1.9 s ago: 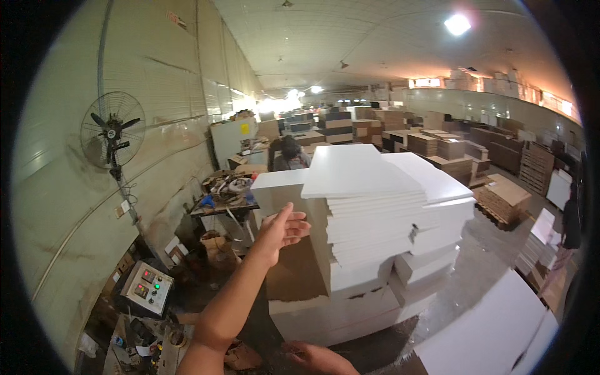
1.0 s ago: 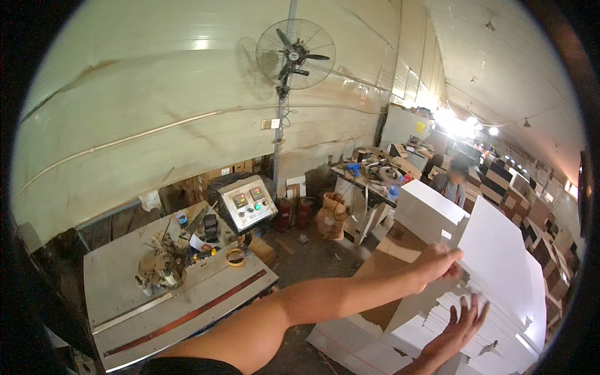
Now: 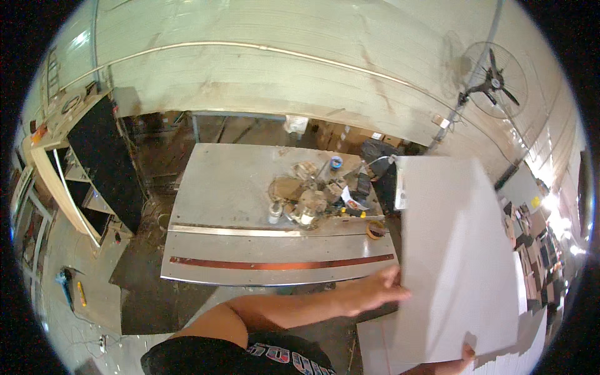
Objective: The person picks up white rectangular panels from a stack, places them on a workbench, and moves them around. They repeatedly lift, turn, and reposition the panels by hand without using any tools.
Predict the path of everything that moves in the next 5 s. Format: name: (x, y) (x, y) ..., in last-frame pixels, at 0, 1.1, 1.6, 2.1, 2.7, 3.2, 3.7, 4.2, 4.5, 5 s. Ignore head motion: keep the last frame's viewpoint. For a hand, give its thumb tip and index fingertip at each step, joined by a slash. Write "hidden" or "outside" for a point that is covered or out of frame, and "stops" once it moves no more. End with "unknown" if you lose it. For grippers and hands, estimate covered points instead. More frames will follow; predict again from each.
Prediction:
white notched panel: (455, 258) (226, 257) (236, 257) (230, 253) stops
left hand: (411, 288)/(411, 280) (212, 277)/(222, 277) (245, 296)/(222, 294) (320, 269)/(311, 259) (355, 273)/(329, 255) (370, 261)/(339, 250) (368, 263)/(340, 250) (367, 261)/(343, 274) (370, 270)/(359, 286) (373, 256)/(367, 263)
right hand: (468, 342)/(477, 326) (258, 297)/(254, 297) (322, 303)/(316, 299) (381, 298)/(379, 296) (419, 246)/(416, 246) (409, 235)/(407, 235) (402, 255)/(400, 256) (427, 180)/(427, 177) (434, 148)/(436, 144) (436, 145)/(436, 137)

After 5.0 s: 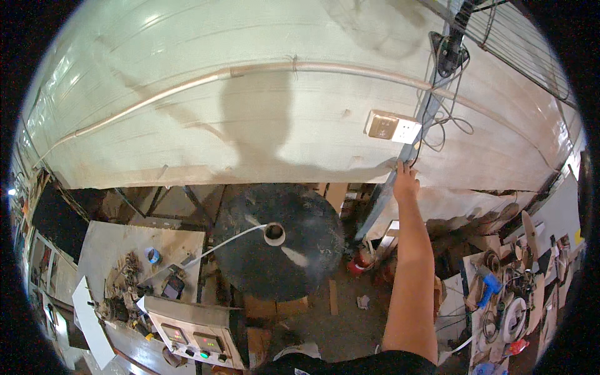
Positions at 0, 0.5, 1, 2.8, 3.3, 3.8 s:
black power plug: (406, 164) (386, 170) (387, 139) hidden hidden hidden
left hand: (204, 371)/(202, 372) outside outside outside outside outside
right hand: (401, 179)/(402, 161) (386, 175)/(388, 162) (382, 140)/(393, 137) unknown

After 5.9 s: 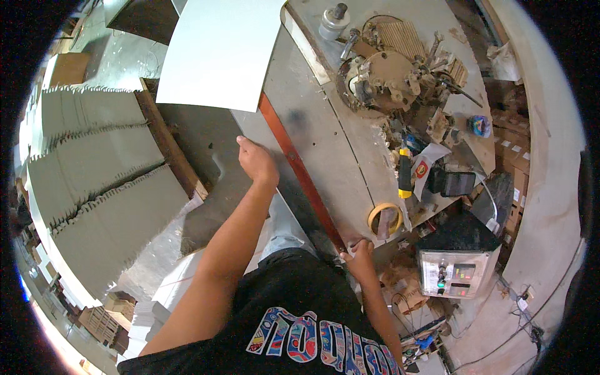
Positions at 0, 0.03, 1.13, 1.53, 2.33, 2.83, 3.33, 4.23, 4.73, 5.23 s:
white notched panel: (223, 49) (223, 49) (223, 49) (223, 49) (223, 49) (222, 14) (239, 51) (256, 47) (249, 46) (266, 141)
left hand: (238, 137)/(260, 143) (238, 137)/(260, 143) (244, 139)/(257, 140) (238, 123)/(247, 123) (251, 145)/(256, 147) (181, 66)/(190, 58) (206, 113)/(210, 96) outside (222, 2)/outside (236, 74)/(232, 43)
right hand: (342, 255)/(356, 249) (342, 256)/(356, 249) (340, 252)/(356, 245) (345, 241)/(352, 233) (347, 247)/(355, 251) (249, 208)/(254, 208) (238, 178)/(245, 174) (254, 162)/(257, 163) (244, 155)/(254, 158) (257, 225)/(271, 229)

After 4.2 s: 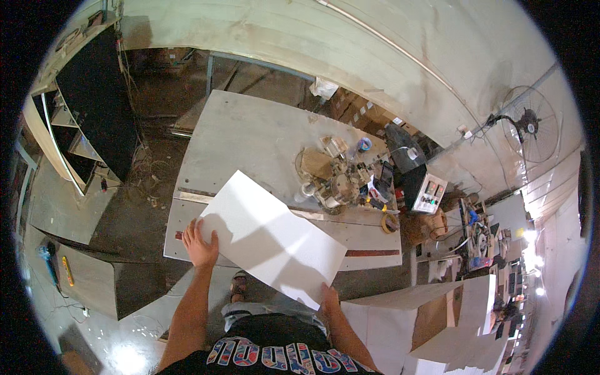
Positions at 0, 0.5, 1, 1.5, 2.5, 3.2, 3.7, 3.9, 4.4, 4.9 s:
white notched panel: (272, 239) (273, 242) (328, 264) (344, 263) (319, 247) (294, 236) (272, 224) (263, 221) (243, 214) (228, 213)
left hand: (214, 233)/(199, 221) (217, 234)/(197, 221) (283, 259)/(260, 249) (299, 254)/(278, 248) (269, 243)/(252, 240) (254, 238)/(231, 228) (265, 238)/(252, 231) (253, 235)/(242, 229) (217, 221)/(200, 212) (174, 211)/(148, 202)
right hand: (322, 285)/(320, 285) (321, 286)/(321, 283) (359, 300)/(363, 295) (375, 293)/(385, 283) (363, 282)/(373, 272) (340, 276)/(352, 265) (308, 288)/(319, 260) (300, 283)/(310, 258) (286, 271)/(291, 250) (270, 265)/(273, 242)

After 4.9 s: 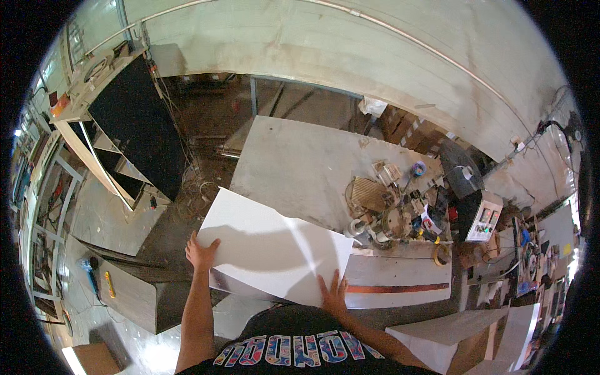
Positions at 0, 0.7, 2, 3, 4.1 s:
white notched panel: (275, 247) (258, 237) (332, 263) (349, 242) (361, 258)
left hand: (219, 242)/(193, 232) (196, 251)/(180, 253) (215, 250)/(204, 237) (308, 311)/(292, 283) (305, 324)/(285, 302)
right hand: (315, 298)/(320, 277) (326, 250)/(330, 243) (444, 282)/(432, 268) (413, 287)/(400, 250) (416, 291)/(404, 266)

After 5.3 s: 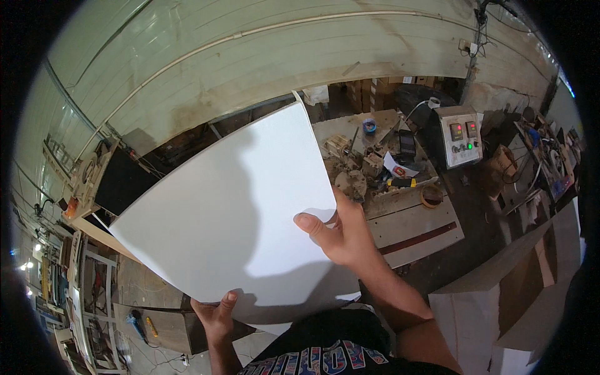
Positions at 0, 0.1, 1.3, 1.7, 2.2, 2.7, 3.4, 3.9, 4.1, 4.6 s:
white notched panel: (244, 220) (244, 221) (248, 236) (243, 240) (237, 242) (232, 248) (231, 227) (241, 245) (243, 249) (237, 254)
left hand: (231, 290)/(219, 279) (231, 291)/(219, 280) (234, 293)/(223, 281) (235, 295)/(221, 282) (233, 296)/(228, 287) (230, 304)/(220, 290) (210, 269)/(204, 256) (212, 264)/(211, 256) (213, 263)/(214, 259) (209, 269)/(212, 267)
right hand: (298, 217)/(308, 198) (298, 217)/(309, 198) (323, 142)/(290, 142) (321, 116)/(287, 130) (313, 116)/(269, 129) (304, 120)/(252, 142) (231, 71)/(218, 122) (274, 156)/(254, 176) (291, 171)/(265, 186) (282, 202)/(271, 216)

